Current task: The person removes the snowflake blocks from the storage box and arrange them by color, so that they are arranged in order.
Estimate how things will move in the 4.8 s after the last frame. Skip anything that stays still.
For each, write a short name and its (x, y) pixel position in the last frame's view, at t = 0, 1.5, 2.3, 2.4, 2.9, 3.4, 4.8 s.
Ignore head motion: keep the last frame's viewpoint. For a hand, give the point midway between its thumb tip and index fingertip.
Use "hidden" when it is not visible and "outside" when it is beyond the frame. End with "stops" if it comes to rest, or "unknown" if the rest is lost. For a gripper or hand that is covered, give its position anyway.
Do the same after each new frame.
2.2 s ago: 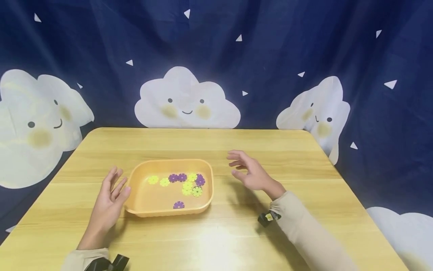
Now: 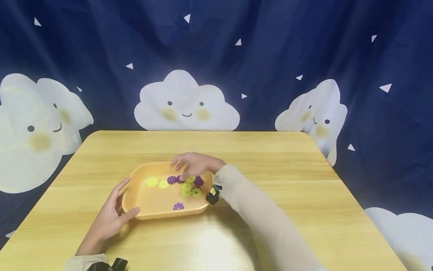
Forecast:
purple snowflake block: (181, 179) (177, 187) (177, 190) (178, 190) (178, 189) (178, 179) (210, 161)
right hand: (174, 173) (174, 186) (176, 194) (177, 193) (175, 189) (173, 180) (207, 161)

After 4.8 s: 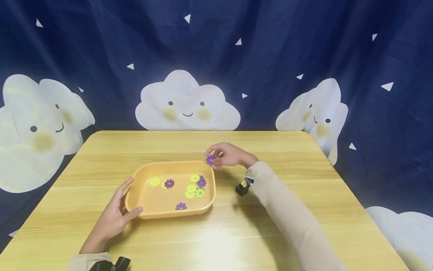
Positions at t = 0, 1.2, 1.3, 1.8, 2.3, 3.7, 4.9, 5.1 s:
purple snowflake block: (211, 160) (232, 165) (233, 165) (236, 167) stops
right hand: (208, 161) (232, 166) (232, 168) (235, 169) (236, 170) (226, 163) (190, 167) (183, 169)

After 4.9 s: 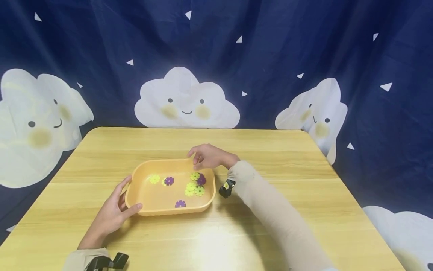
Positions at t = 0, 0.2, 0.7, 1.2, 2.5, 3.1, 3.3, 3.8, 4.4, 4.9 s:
purple snowflake block: (169, 181) (169, 181) (169, 181) (169, 181) (167, 186) (168, 180) (172, 176) (179, 168) (191, 162) (202, 158)
right hand: (189, 164) (182, 167) (170, 175) (168, 184) (168, 189) (169, 183) (168, 178) (176, 169) (189, 162) (200, 160)

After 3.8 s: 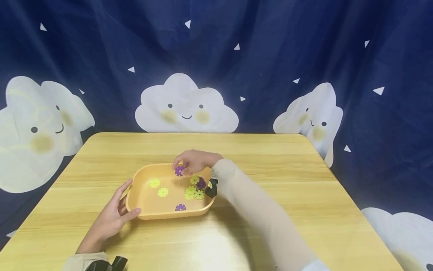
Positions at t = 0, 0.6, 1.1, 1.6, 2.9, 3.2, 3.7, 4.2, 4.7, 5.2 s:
purple snowflake block: (179, 171) (191, 165) (202, 161) (212, 160) (236, 163) (239, 164) (242, 167) (243, 169) stops
right hand: (176, 172) (189, 165) (200, 163) (211, 161) (235, 165) (238, 167) (241, 170) (241, 171) (242, 173) (238, 170)

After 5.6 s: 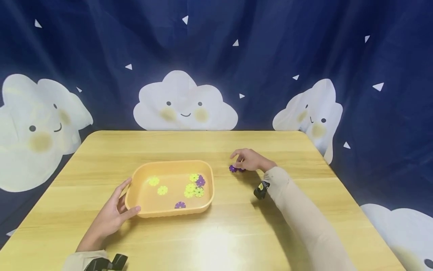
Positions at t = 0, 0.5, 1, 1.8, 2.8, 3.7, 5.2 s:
purple snowflake block: (200, 179) (200, 179) (200, 179) (200, 179) (195, 183) (181, 186) (181, 188)
yellow snowflake block: (194, 178) (194, 178) (194, 178) (194, 178) (182, 187) (173, 192) (173, 192)
right hand: (231, 163) (221, 159) (213, 162) (194, 166) (175, 179) (172, 183) (181, 190)

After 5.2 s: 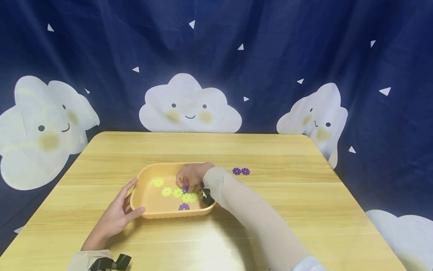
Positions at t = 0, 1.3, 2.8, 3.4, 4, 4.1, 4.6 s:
purple snowflake block: (185, 189) (186, 175) (218, 160) (229, 162) (238, 164) (239, 163) (245, 165)
right hand: (185, 192) (181, 178) (216, 162) (227, 163) (237, 165) (238, 165) (244, 166)

